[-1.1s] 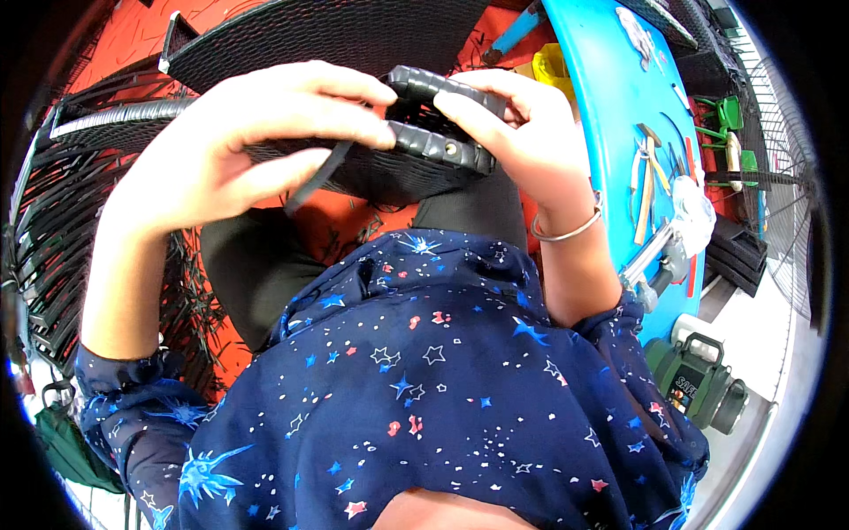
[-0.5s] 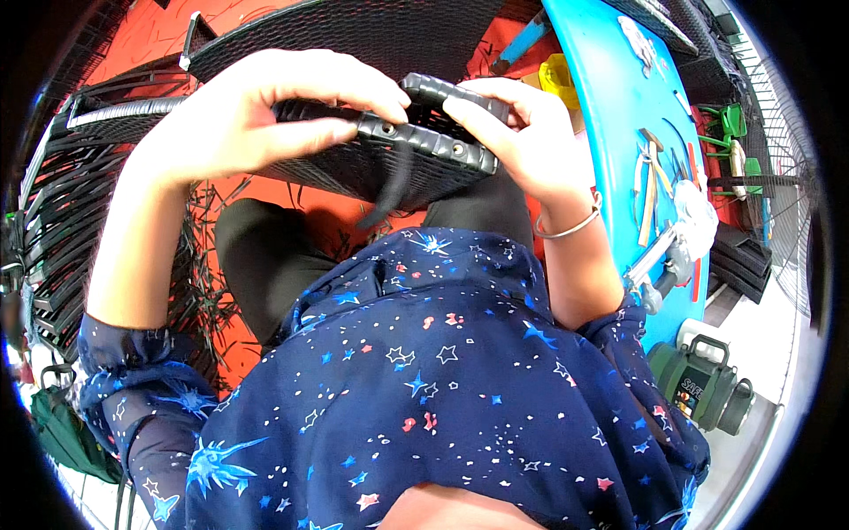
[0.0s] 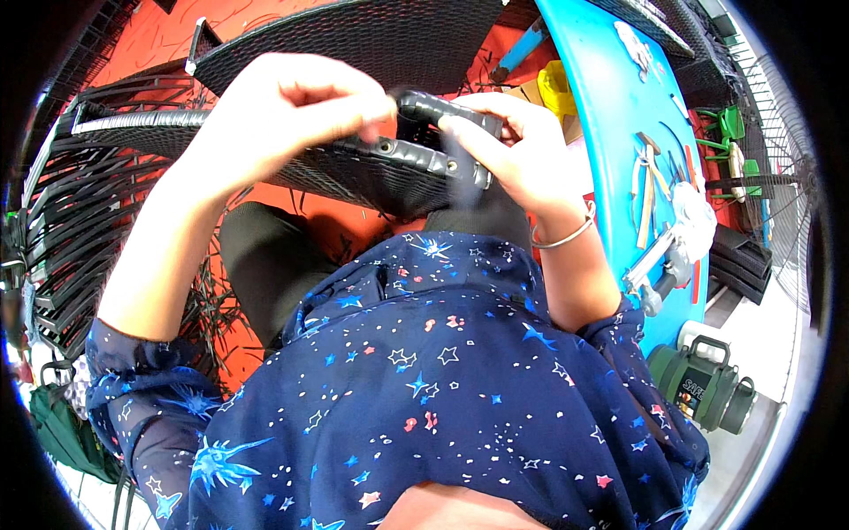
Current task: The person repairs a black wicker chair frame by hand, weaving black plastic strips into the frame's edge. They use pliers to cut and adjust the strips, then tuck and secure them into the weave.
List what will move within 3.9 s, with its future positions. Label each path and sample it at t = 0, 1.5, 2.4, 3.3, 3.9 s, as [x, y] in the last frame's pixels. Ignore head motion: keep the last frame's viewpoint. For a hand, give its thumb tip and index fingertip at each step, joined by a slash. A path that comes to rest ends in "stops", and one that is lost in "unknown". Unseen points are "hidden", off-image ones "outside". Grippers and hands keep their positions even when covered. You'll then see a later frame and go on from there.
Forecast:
black wicker chair frame panel: [325, 162] [351, 220] [356, 253] [429, 242] [453, 248]
black plastic weaving strip: [444, 143] [360, 174] [371, 195] [422, 207] [454, 244]
pointed metal weaving tool: [635, 179] hidden [551, 174] [538, 199] [565, 120]
left hand: [379, 114]/[375, 119] [325, 183]/[307, 209] [348, 212]/[357, 185] [423, 215]/[413, 191] [437, 270]/[441, 234]
right hand: [446, 130]/[449, 114] [616, 138]/[616, 139] [585, 207]/[564, 149] [594, 212]/[546, 199] [583, 168]/[551, 120]

